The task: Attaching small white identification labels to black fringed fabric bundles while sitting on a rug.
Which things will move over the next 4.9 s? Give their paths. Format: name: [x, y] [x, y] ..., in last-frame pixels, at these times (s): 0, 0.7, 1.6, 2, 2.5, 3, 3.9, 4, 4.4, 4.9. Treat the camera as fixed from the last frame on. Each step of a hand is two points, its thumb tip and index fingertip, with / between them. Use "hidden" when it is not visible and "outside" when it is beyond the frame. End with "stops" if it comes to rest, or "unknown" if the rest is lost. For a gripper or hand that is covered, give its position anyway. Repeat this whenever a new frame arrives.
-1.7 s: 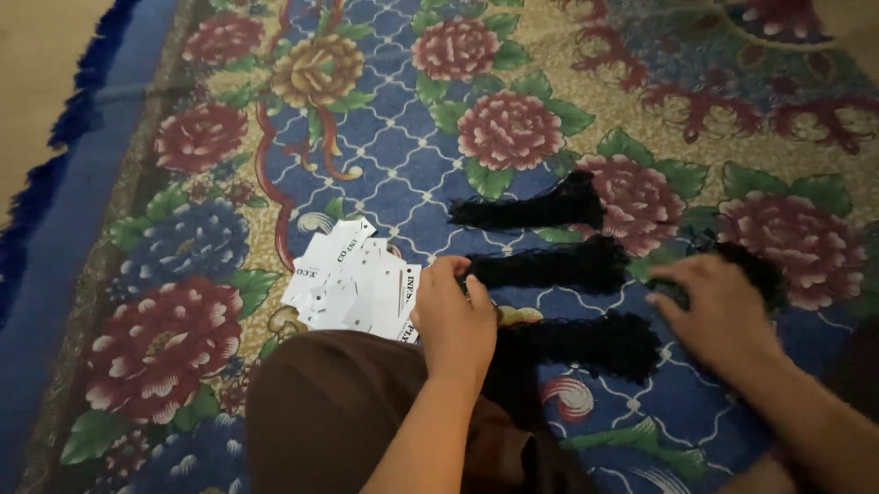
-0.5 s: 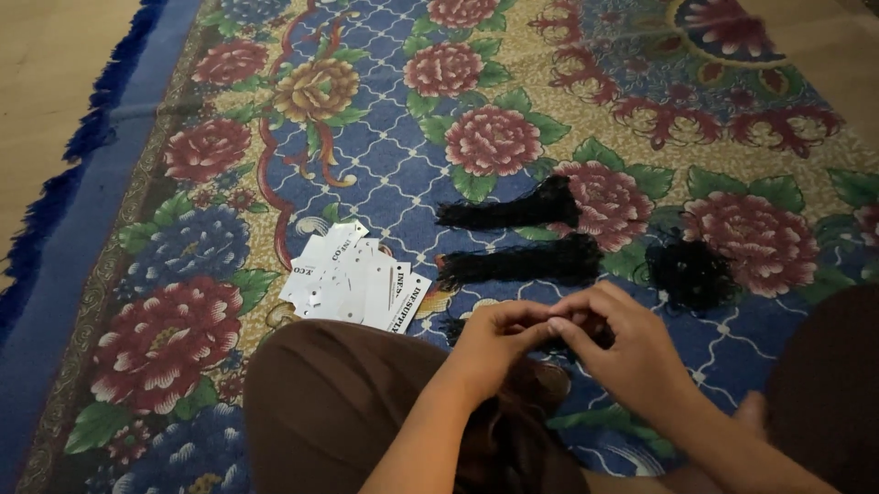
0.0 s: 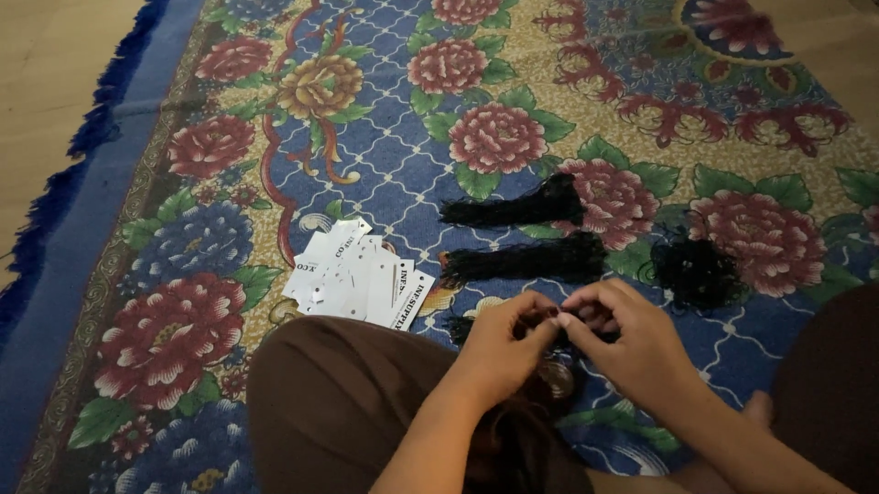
thin black tag string: [556, 314] [555, 317] [587, 278] [524, 303] [570, 317] [562, 301] [512, 201] [511, 201] [512, 200] hidden
left hand: [557, 325]/[559, 324] [556, 326]/[550, 329] [493, 291]/[495, 300] [529, 315]/[518, 281] [558, 328]/[567, 331] [537, 301]/[548, 309] [439, 214]/[440, 222] [441, 216]/[439, 220] [447, 213]/[434, 221] [505, 214]/[496, 223]
right hand: [566, 326]/[568, 313] [567, 328]/[568, 324] [695, 266]/[689, 270] [613, 304]/[612, 301] [586, 324]/[579, 327] [584, 301]/[579, 303] [586, 194]/[588, 201] [577, 194]/[586, 198] [578, 193]/[588, 193] [616, 218]/[592, 217]

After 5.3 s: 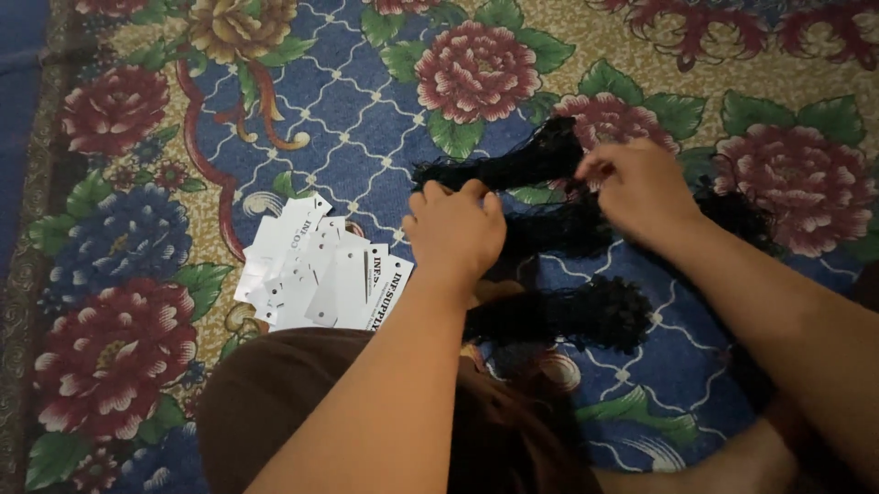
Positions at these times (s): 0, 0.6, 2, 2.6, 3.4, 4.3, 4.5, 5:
thin black tag string: hidden hidden hidden hidden [703, 200] [599, 260] [623, 275] [635, 274]
left hand: [489, 194]/[482, 194] [486, 225]/[482, 222] [485, 235]/[468, 217] [464, 268]/[452, 235] [459, 280]/[448, 250] [611, 290]/[610, 249] [626, 287]/[628, 274] [607, 326]/[624, 320]
right hand: [617, 185]/[587, 173] [607, 203]/[582, 212] [623, 201]/[611, 188] [709, 233]/[712, 212] [716, 200]/[726, 199] [608, 271]/[615, 256] [622, 281]/[630, 263] [708, 247]/[699, 227]

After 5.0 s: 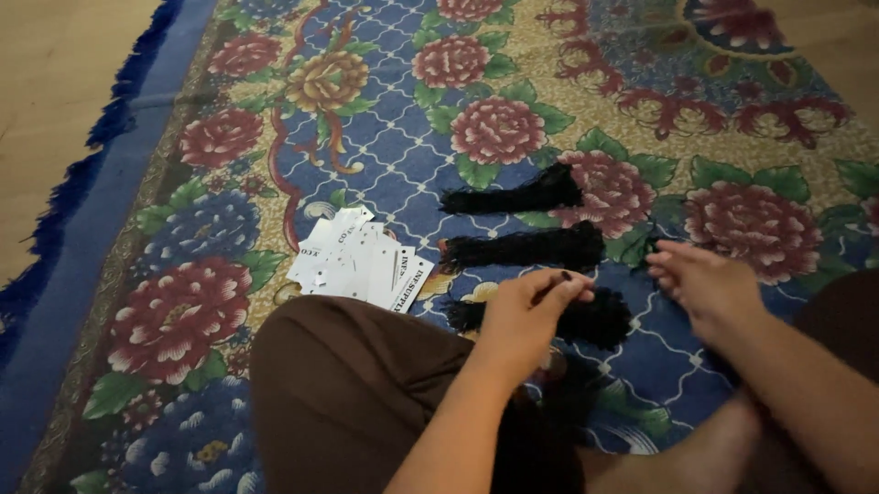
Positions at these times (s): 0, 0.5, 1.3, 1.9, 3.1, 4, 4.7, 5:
thin black tag string: [604, 270] [585, 265] [544, 294] [577, 263] [522, 202] [507, 178] hidden hidden
left hand: [573, 285]/[587, 287] [512, 278]/[526, 276] [526, 300]/[534, 305] [489, 280]/[496, 272] [442, 216]/[443, 220] [439, 189]/[434, 203] [443, 215]/[431, 196] [448, 240]/[442, 213]
right hand: [668, 262]/[662, 248] [683, 251]/[683, 238] [576, 282]/[576, 281] [666, 253]/[658, 250] [607, 192]/[614, 195] [574, 170]/[576, 174] [670, 224]/[669, 222] [676, 242]/[673, 235]

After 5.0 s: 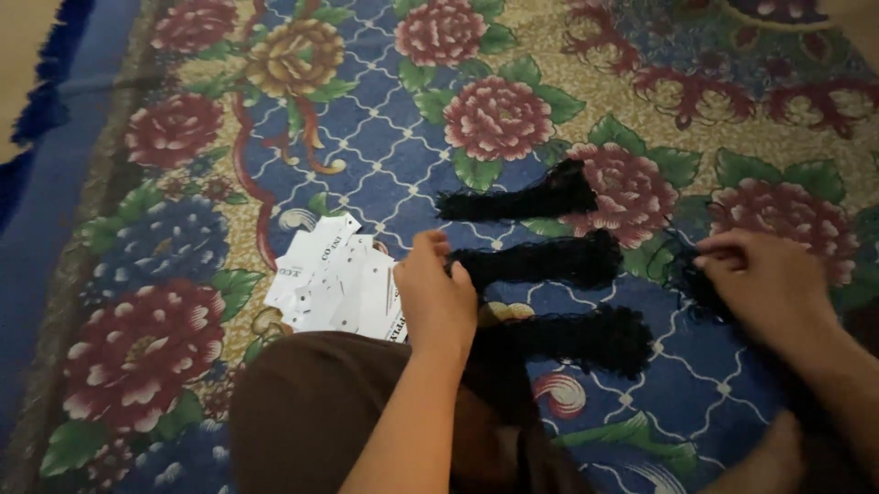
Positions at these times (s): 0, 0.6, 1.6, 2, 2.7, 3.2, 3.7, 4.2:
thin black tag string: hidden [681, 268] [712, 257] [708, 258] [628, 297] [640, 317] [687, 297] [619, 308]
left hand: [454, 273]/[446, 240] [444, 305]/[442, 273] [455, 315]/[452, 279] [456, 319]/[452, 281] [613, 342]/[606, 287] [617, 340]/[620, 325] [595, 327]/[597, 315] [594, 307]/[597, 298]
right hand: [714, 265]/[708, 254] [697, 269]/[699, 265] [739, 258]/[730, 240] [735, 268]/[727, 252] [648, 308]/[645, 284] [665, 318]/[656, 302] [784, 275]/[783, 259] [669, 309]/[637, 313]

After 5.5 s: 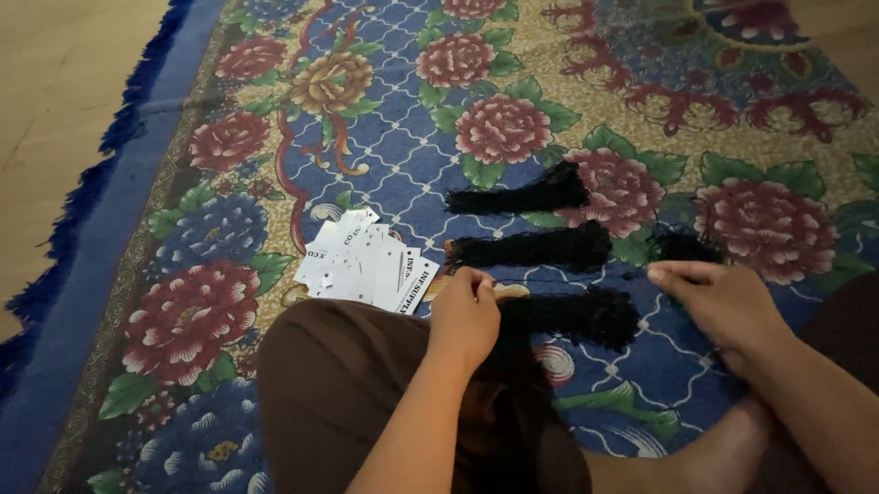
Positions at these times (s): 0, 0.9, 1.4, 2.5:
thin black tag string: [571, 277] [542, 272] [524, 299] [518, 205]
left hand: [484, 288]/[488, 286] [483, 287]/[479, 276] [542, 320]/[545, 318] [446, 225]/[449, 237]
right hand: [659, 280]/[655, 277] [613, 262]/[608, 252] [528, 310]/[523, 285] [591, 193]/[589, 190]

